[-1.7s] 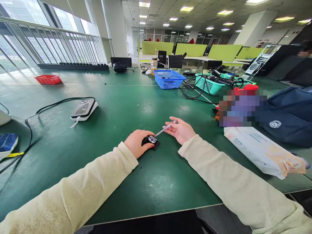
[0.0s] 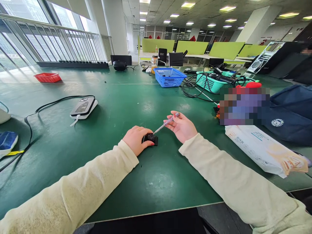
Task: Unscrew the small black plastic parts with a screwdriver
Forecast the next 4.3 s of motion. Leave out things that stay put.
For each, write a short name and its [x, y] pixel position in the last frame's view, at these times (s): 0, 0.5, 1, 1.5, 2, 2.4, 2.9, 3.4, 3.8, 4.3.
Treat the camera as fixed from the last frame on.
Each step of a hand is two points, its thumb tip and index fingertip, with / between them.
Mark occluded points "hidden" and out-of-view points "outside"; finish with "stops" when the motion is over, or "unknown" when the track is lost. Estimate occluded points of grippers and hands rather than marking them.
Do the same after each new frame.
screwdriver: [166, 123] [165, 127] [163, 130] [167, 128] [164, 126] [165, 125] stops
small black knob piece: hidden [152, 145] [150, 150] [149, 153] stops
left hand: [153, 142]/[153, 135] [148, 142]/[153, 135] [152, 142]/[153, 135] [150, 142]/[153, 134] [151, 143]/[153, 134] [148, 143]/[153, 134] stops
right hand: [172, 117]/[172, 113] [168, 116]/[169, 115] [165, 121]/[165, 118] [171, 116]/[171, 114] [167, 120]/[166, 116] [164, 124]/[165, 115] [168, 120]/[168, 112] [167, 121]/[166, 111] stops

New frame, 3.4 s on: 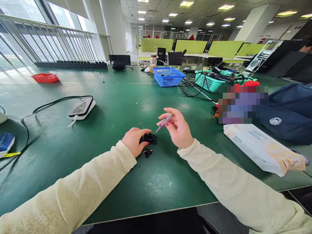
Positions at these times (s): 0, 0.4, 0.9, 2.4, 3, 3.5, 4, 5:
screwdriver: [164, 124] [164, 123] [165, 125] [157, 135] [159, 132] [158, 127] [172, 119] [166, 123]
left hand: [146, 142]/[151, 132] [145, 142]/[151, 131] [146, 142]/[151, 131] [148, 143]/[150, 132] [148, 142]/[151, 131] [147, 140]/[151, 130] [141, 132]/[147, 125] [152, 154]/[156, 135]
right hand: [165, 121]/[164, 111] [165, 120]/[165, 110] [164, 122]/[164, 111] [161, 134]/[149, 129] [161, 133]/[155, 126] [156, 130]/[155, 119] [174, 119]/[176, 110] [165, 121]/[167, 112]

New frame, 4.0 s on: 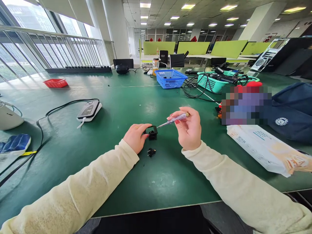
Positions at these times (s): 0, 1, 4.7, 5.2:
screwdriver: [174, 120] [169, 124] [168, 127] [168, 127]
black plastic housing: [153, 135] [151, 135] [77, 137] [77, 137]
black plastic frame: [151, 129] hidden [54, 151] [60, 150]
left hand: [145, 133]/[151, 126] [156, 154]/[159, 136] unknown
right hand: [176, 120]/[178, 111] [168, 122]/[169, 114] [166, 124]/[167, 115] [166, 124]/[167, 116]

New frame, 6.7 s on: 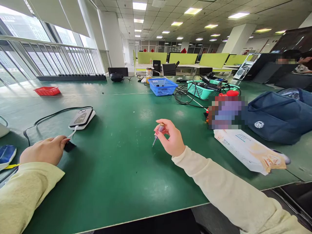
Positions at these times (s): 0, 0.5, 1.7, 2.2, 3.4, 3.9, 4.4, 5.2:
left hand: [66, 136]/[65, 140] [69, 137]/[66, 136] [68, 141]/[72, 135] [66, 140]/[71, 135] [64, 145]/[70, 136] [53, 141]/[49, 139] unknown

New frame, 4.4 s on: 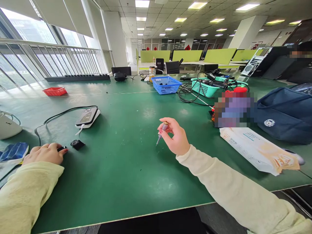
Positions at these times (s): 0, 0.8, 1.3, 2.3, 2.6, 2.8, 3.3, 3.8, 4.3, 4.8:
screwdriver: [162, 132] [162, 132] [162, 132] [162, 133] [162, 132] [162, 132] [161, 133] [161, 131] [162, 131] [157, 135]
black plastic housing: [78, 144] [78, 144] [77, 143] [77, 142] [80, 144] [81, 144] [117, 145] [148, 143] stops
right hand: [160, 129]/[159, 122] [160, 130]/[159, 122] [160, 129]/[159, 122] [160, 130]/[159, 122] [160, 130]/[159, 122] [160, 130]/[159, 122] [160, 130]/[159, 122] [158, 131]/[157, 120] [160, 130]/[161, 118] [155, 134]/[154, 124]

